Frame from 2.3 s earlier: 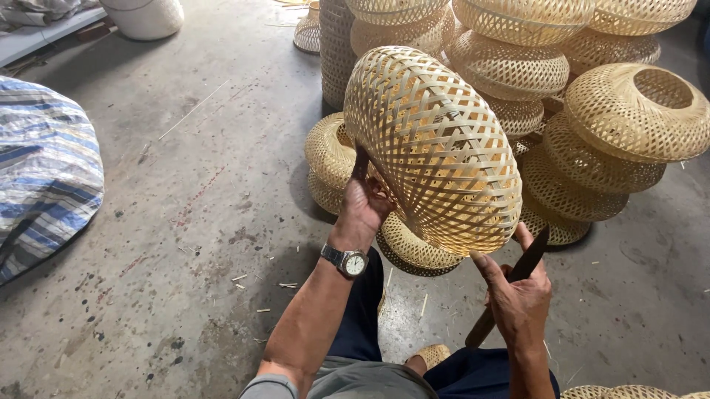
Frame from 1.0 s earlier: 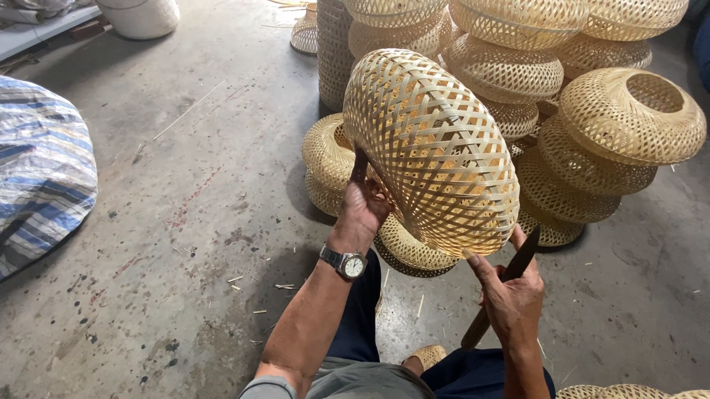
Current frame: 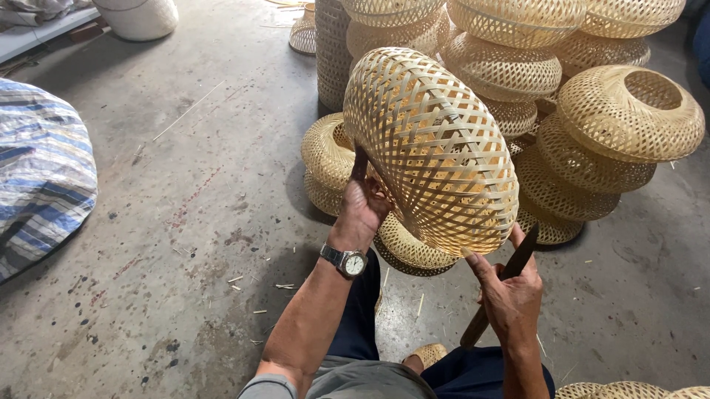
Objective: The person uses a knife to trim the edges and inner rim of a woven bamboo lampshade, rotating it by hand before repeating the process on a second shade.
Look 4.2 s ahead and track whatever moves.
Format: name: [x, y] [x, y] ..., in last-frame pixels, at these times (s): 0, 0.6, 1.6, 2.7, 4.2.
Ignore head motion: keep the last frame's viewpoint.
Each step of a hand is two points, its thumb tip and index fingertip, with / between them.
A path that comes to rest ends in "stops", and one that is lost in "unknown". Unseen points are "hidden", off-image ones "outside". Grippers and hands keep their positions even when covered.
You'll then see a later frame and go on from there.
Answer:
round woven bamboo lampshade: [430, 151] [431, 150] [431, 159] [432, 161] [401, 176]
left hand: [359, 151]/[382, 160] [360, 153]/[381, 156] [361, 159]/[380, 160] [365, 161]/[382, 163] [365, 168]/[359, 155]
right hand: [470, 254]/[508, 221] [468, 255]/[507, 220] [467, 261]/[505, 228] [468, 262]/[506, 230] [482, 257]/[489, 237]

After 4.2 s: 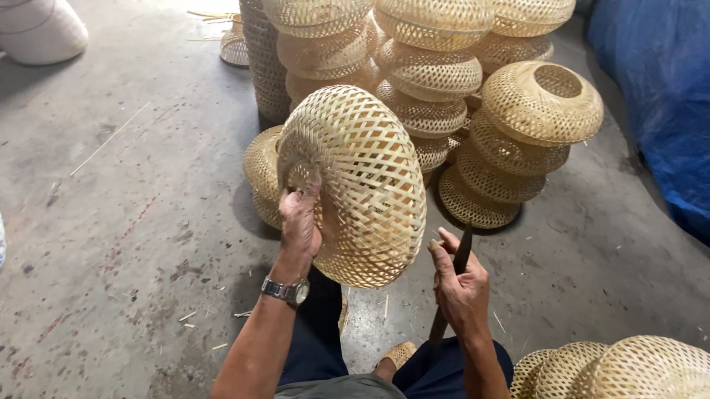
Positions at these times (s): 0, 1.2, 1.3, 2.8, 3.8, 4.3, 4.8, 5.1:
round woven bamboo lampshade: [352, 185] [342, 217] [341, 217] [337, 189] [330, 195] [327, 205] [313, 212] [312, 201]
knife with wooden handle: [451, 285] [423, 275] [423, 275] [433, 281] [433, 280] [428, 278] [465, 294] [472, 295]
left hand: [315, 182]/[307, 169] [316, 200]/[309, 219] [315, 200]/[311, 219] [337, 233]/[307, 217] [344, 234]/[301, 214] [348, 244]/[302, 220] [352, 228]/[301, 211] [358, 227]/[298, 198]
right hand: [438, 252]/[442, 233] [386, 266]/[398, 232] [385, 267]/[397, 234] [401, 252]/[416, 227] [397, 254]/[427, 221] [389, 246]/[403, 225] [421, 267]/[430, 229] [408, 269]/[417, 225]

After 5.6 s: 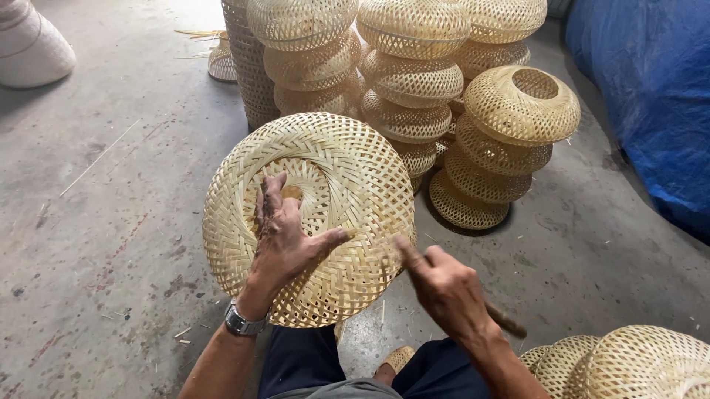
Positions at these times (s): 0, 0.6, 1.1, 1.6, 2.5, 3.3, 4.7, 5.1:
round woven bamboo lampshade: [308, 218] [301, 204] [295, 211] [292, 209] [289, 217] [299, 220] stops
knife with wooden handle: [459, 292] [404, 283] [402, 287] [417, 286] [394, 291] [485, 281] [449, 285] [449, 283]
left hand: [349, 237]/[300, 210] [355, 238]/[306, 208] [349, 237]/[303, 213] [346, 233]/[302, 210] [343, 239]/[302, 221] [346, 242]/[307, 223] [348, 255]/[317, 235] [348, 262]/[319, 249]
right hand: [411, 264]/[396, 233] [375, 265]/[389, 219] [370, 265]/[374, 229] [395, 261]/[408, 223] [364, 260]/[367, 230] [466, 247]/[480, 220] [392, 267]/[393, 219] [388, 267]/[380, 224]

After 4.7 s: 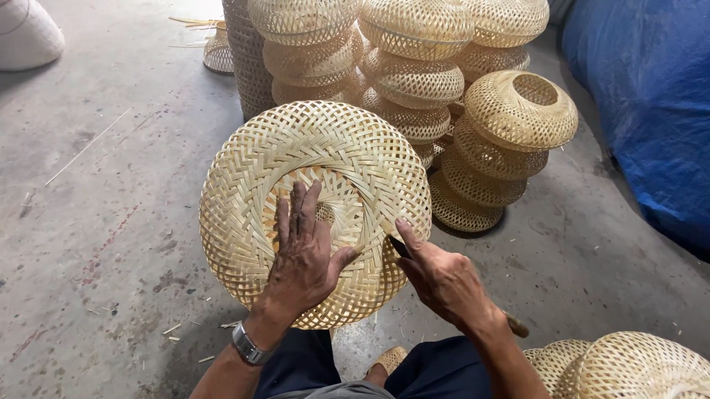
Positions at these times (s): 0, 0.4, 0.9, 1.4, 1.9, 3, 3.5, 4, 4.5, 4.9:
round woven bamboo lampshade: [315, 214] [315, 215] [308, 224] [330, 213] [348, 219] [326, 215] [311, 208] [289, 195] [302, 214] [301, 224]
knife with wooden handle: [457, 285] [457, 283] [465, 276] [442, 313] [435, 307] [419, 299] [432, 289] [414, 294] [423, 296] [419, 308]
left hand: [356, 252]/[326, 231] [357, 258]/[328, 245] [344, 257]/[316, 238] [341, 249]/[316, 231] [346, 234]/[311, 209] [345, 250]/[301, 226] [343, 261]/[297, 239] [346, 264]/[294, 248] [349, 268]/[304, 251] [355, 271]/[315, 251]
right hand: [400, 265]/[403, 217] [396, 265]/[389, 222] [439, 244]/[440, 218] [436, 260]/[423, 260] [413, 268]/[423, 237] [383, 272]/[392, 252] [416, 250]/[419, 218] [390, 253]/[403, 215] [407, 251]/[412, 228] [397, 273]/[402, 246]

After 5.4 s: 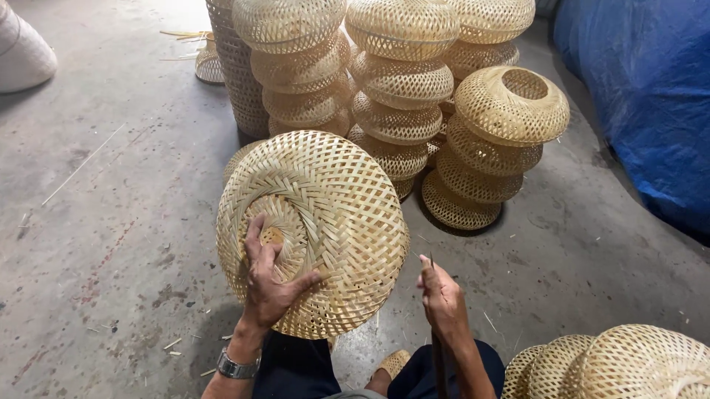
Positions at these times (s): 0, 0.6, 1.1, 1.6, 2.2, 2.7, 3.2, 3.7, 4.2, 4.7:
round woven bamboo lampshade: [312, 234] [322, 237] [326, 227] [327, 229] [327, 229] [329, 226] [348, 205] [331, 200] [298, 213] [276, 202]
knife with wooden handle: [437, 325] [450, 302] [462, 280] [464, 277] [460, 280] [457, 279] [434, 305] [428, 309] [421, 294] [397, 301]
left hand: [322, 276]/[287, 254] [321, 260]/[289, 240] [335, 257]/[300, 223] [344, 252]/[306, 210] [342, 250]/[304, 207] [342, 249]/[307, 209] [338, 229]/[299, 194] [340, 234]/[295, 193] [336, 237]/[285, 224] [344, 243]/[283, 234]
right hand: [427, 269]/[425, 254] [414, 272]/[414, 248] [406, 278]/[397, 254] [406, 276]/[407, 255] [407, 280]/[404, 258] [407, 282]/[405, 259] [401, 276]/[420, 232] [395, 273]/[408, 233] [398, 261]/[404, 230] [370, 262]/[387, 221]

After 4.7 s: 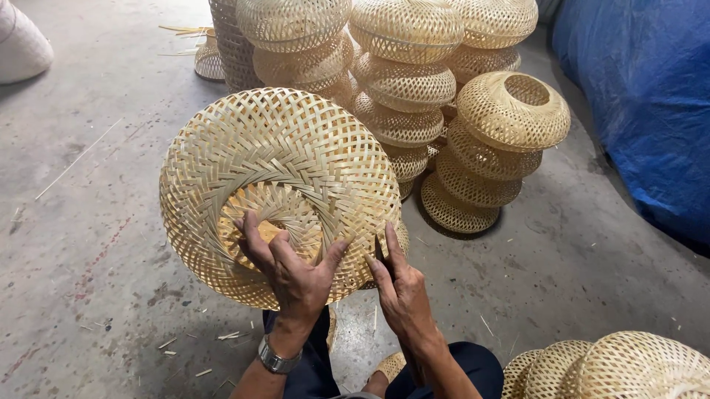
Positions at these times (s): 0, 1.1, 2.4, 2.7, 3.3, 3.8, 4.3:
round woven bamboo lampshade: [281, 199] [284, 213] [321, 215] [323, 218] [316, 210] [298, 213] [295, 218]
knife with wooden handle: [399, 301] [401, 288] [465, 296] [463, 281] [474, 290] [421, 298] [406, 293]
left hand: [348, 242]/[287, 232] [343, 247]/[291, 235] [345, 242]/[311, 206] [347, 244]/[312, 207] [352, 246]/[314, 210] [355, 245]/[301, 219] [356, 252]/[305, 232]
right hand: [373, 262]/[391, 221] [379, 249]/[385, 221] [396, 276]/[377, 241] [428, 247]/[427, 213] [403, 273]/[390, 234] [392, 267]/[401, 229] [374, 264]/[383, 226]

